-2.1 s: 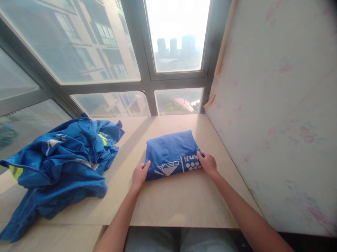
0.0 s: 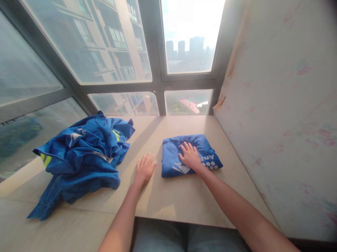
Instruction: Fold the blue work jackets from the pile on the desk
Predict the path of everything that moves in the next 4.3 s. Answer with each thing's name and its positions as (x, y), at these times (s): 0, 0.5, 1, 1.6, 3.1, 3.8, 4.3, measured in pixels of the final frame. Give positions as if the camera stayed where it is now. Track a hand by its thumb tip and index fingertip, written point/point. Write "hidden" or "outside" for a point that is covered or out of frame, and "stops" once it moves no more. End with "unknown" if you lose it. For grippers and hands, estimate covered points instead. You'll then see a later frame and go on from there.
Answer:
folded blue jacket with white logo: (189, 155) (201, 141) (207, 130) (206, 127) stops
left hand: (154, 165)/(154, 157) (156, 167)/(154, 158) (156, 167)/(154, 158) (156, 167)/(155, 157) (157, 167)/(155, 158) (155, 169)/(153, 161) (154, 173)/(153, 165)
right hand: (180, 155)/(181, 146) (191, 140)/(192, 134) (197, 129)/(199, 125) (197, 125)/(199, 121) (201, 156)/(201, 151) (204, 165)/(203, 158) (204, 165)/(203, 158)

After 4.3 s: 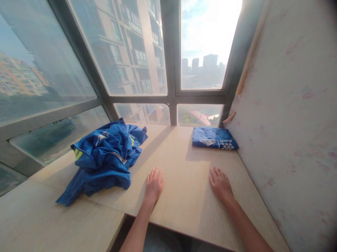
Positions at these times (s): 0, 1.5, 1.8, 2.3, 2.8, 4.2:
blue work jacket with yellow stripes: (107, 146) (124, 164) (153, 177) (175, 178) (161, 187) (185, 180)
left hand: (162, 178)/(162, 170) (172, 181)/(168, 175) (207, 215)/(208, 213) (183, 188)/(181, 174) (160, 179)/(161, 173) (157, 138)/(156, 134)

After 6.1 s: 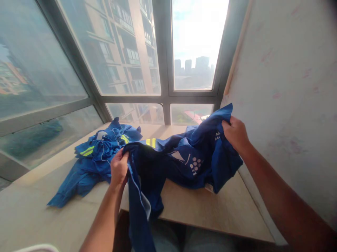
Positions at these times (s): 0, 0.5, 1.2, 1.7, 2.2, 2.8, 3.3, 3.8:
blue work jacket with yellow stripes: (176, 160) (164, 132) (168, 168) (168, 167) (168, 169) (169, 165) (170, 171) (171, 179)
left hand: (130, 152)/(131, 147) (82, 94)/(81, 82) (158, 175)/(155, 167) (150, 182)/(153, 178) (153, 185)/(153, 179) (162, 194)/(167, 187) (161, 203)/(164, 207) (161, 166)/(160, 165)

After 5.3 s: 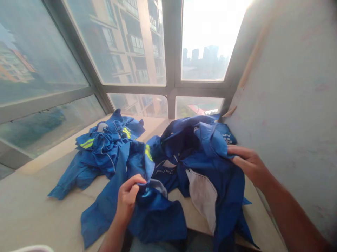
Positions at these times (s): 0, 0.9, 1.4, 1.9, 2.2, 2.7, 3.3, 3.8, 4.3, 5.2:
blue work jacket with yellow stripes: (176, 175) (174, 183) (178, 181) (178, 182) (177, 180) (178, 180) (177, 182) (176, 181) (167, 152) (163, 154)
left hand: (140, 182)/(144, 183) (168, 171)/(166, 169) (142, 156)/(140, 157) (159, 165)/(162, 159) (149, 150)/(150, 155) (133, 156)/(136, 157) (140, 168)/(140, 162) (147, 167)/(146, 158) (155, 89)/(153, 89) (161, 199)/(161, 183)
right hand: (228, 156)/(218, 152) (188, 160)/(184, 154) (217, 143)/(210, 142) (203, 159)/(201, 149) (209, 159)/(205, 151) (215, 152)/(209, 148) (211, 160)/(210, 155) (208, 155)/(203, 154) (171, 84)/(169, 78) (192, 179)/(183, 177)

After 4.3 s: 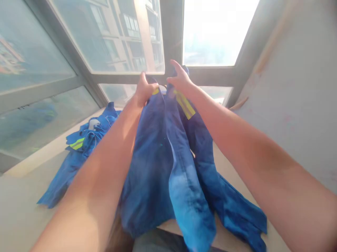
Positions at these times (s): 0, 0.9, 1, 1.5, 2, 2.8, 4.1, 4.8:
blue work jacket with yellow stripes: (167, 154) (163, 155) (166, 158) (170, 163) stops
left hand: (151, 78)/(148, 78) (162, 206)/(162, 188) (158, 211)/(160, 193) (167, 209)/(170, 200) (183, 203)/(183, 194) (177, 203)/(181, 198) (177, 207)/(185, 200) (182, 208)/(186, 206)
right hand: (171, 70)/(169, 63) (197, 183)/(186, 181) (206, 185)/(194, 183) (195, 201)/(187, 192) (198, 181)/(198, 187) (204, 185)/(203, 193) (193, 200)/(190, 184) (195, 201)/(193, 198)

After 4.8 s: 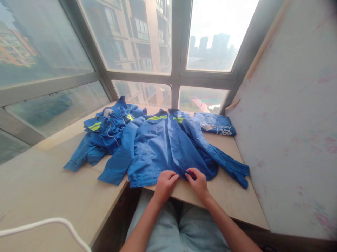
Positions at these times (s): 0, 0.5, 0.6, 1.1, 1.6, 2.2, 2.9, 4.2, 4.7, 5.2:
blue work jacket with yellow stripes: (170, 146) (170, 146) (170, 146) (170, 146) (170, 146) (170, 146) (169, 146) (170, 146) (169, 147) (169, 155)
left hand: (177, 178)/(179, 177) (177, 180)/(179, 179) (178, 180)/(180, 179) (177, 179)/(179, 180) (177, 178)/(178, 178) (175, 179)/(177, 178) (175, 179)/(177, 180) (175, 181)/(179, 179) (176, 183)/(180, 180) (167, 194)/(172, 195)
right hand: (187, 174)/(186, 172) (184, 178)/(179, 176) (184, 177)/(180, 176) (182, 178)/(177, 178) (183, 176)/(179, 177) (182, 176)/(179, 177) (181, 179)/(179, 182) (181, 181)/(177, 181) (180, 181)/(177, 181) (181, 192)/(178, 192)

